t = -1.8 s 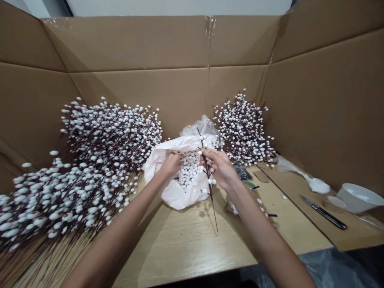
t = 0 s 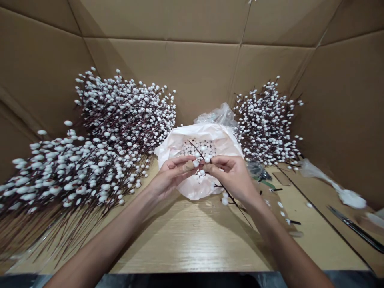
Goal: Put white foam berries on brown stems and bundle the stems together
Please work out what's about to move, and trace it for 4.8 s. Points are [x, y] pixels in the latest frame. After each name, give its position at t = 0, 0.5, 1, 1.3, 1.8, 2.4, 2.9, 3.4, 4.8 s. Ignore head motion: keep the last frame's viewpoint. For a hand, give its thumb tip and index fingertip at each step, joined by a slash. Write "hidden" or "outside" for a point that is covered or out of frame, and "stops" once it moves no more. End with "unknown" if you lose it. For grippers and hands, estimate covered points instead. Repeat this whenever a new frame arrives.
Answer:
brown stem full of white berries: [218, 181] [219, 179] [217, 181] [216, 183] [213, 186] [215, 193] [214, 179] [209, 181] [230, 201]
left hand: [195, 166]/[194, 158] [197, 168]/[197, 162] [197, 169]/[196, 164] [198, 168]/[195, 163] [188, 159]/[192, 155] [200, 176]/[205, 167] [193, 180]/[198, 171] [194, 170]/[197, 173] [192, 171]/[191, 177]
right hand: [204, 167]/[204, 173] [202, 168]/[202, 174] [202, 167]/[209, 179] [201, 166]/[210, 178] [197, 167]/[196, 172] [199, 161]/[200, 162] [206, 157]/[202, 144] [199, 157]/[197, 146] [209, 155]/[209, 156]

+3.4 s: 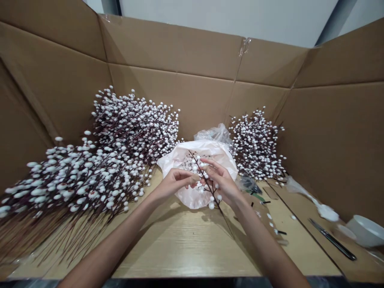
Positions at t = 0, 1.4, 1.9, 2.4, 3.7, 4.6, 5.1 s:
brown stem full of white berries: [211, 189] [227, 207] [232, 203] [234, 204] [227, 209] [225, 211] [218, 215]
left hand: [199, 180]/[200, 183] [196, 181]/[193, 187] [198, 170]/[202, 172] [202, 169]/[204, 167] [192, 170]/[193, 164] [194, 172]/[194, 168] [195, 172]/[196, 170]
right hand: [204, 169]/[201, 160] [211, 168]/[211, 169] [219, 163]/[217, 163] [217, 163]/[219, 164] [200, 176]/[203, 182] [201, 181]/[199, 183] [202, 180]/[199, 186]

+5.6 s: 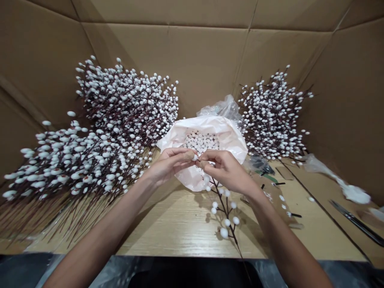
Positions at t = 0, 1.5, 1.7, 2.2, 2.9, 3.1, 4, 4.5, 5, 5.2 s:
brown stem full of white berries: [221, 202] [221, 201] [221, 201] [213, 201] [207, 205] [217, 202] outside [7, 178] hidden hidden
left hand: [195, 155]/[195, 153] [199, 159]/[199, 155] [199, 157]/[199, 153] [190, 153]/[189, 147] [184, 150]/[182, 145] [178, 147]/[177, 138] [176, 154]/[174, 150] stops
right hand: [205, 166]/[204, 172] [204, 162]/[203, 169] [202, 163]/[202, 169] [222, 145]/[217, 148] [214, 242]/[220, 243] [224, 253]/[227, 241] outside outside outside outside/[30, 145]

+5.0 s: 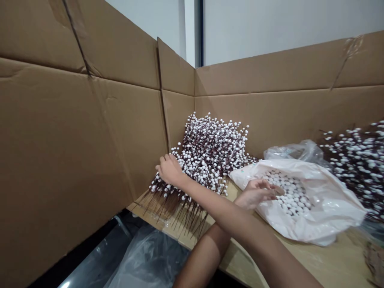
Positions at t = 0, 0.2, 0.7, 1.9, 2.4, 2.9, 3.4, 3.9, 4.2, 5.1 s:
brown stem with a few white berries: hidden hidden hidden hidden outside outside outside outside [377, 172] [307, 180]
left hand: [283, 194]/[268, 187] [282, 192]/[267, 187] [281, 192]/[270, 186] [291, 200]/[274, 196] [299, 203]/[284, 200] [302, 203]/[287, 197] [302, 204]/[279, 198] [304, 204]/[291, 196] [313, 207]/[299, 200] [319, 224]/[307, 235]
right hand: [157, 171]/[159, 163] [161, 172]/[168, 160] [162, 166]/[164, 157] outside outside outside outside outside [371, 189]/[358, 191] [307, 203]/[302, 204]

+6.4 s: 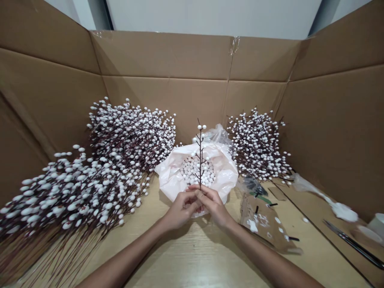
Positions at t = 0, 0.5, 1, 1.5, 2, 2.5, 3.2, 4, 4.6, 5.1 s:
left hand: [206, 199]/[205, 206] [207, 200]/[205, 206] [207, 200]/[204, 208] [207, 200]/[205, 208] [206, 199]/[204, 208] [209, 203]/[205, 211] [207, 203]/[204, 214] stops
right hand: [195, 191]/[189, 189] [195, 191]/[189, 190] [196, 190]/[189, 190] [198, 189]/[189, 190] [202, 186]/[189, 190] [264, 200]/[253, 191] [302, 243]/[294, 237] stops

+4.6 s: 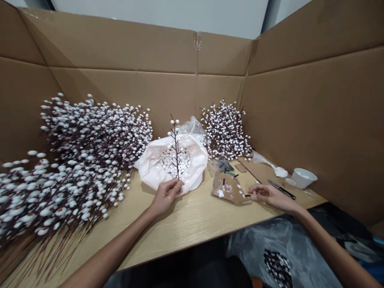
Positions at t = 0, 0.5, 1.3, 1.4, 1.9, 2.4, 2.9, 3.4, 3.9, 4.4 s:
small black stick: [247, 195] [247, 195] [247, 195] [247, 195] [247, 196] [249, 190] [223, 168] [184, 156] [185, 160] [186, 160]
right hand: [249, 196]/[247, 195] [250, 195]/[247, 195] [249, 192]/[246, 194] [250, 193]/[247, 195] [247, 195]/[249, 197] [248, 188]/[252, 194] [225, 168]/[225, 170] [185, 156]/[185, 157] [186, 160]/[185, 161] [187, 160]/[186, 160]

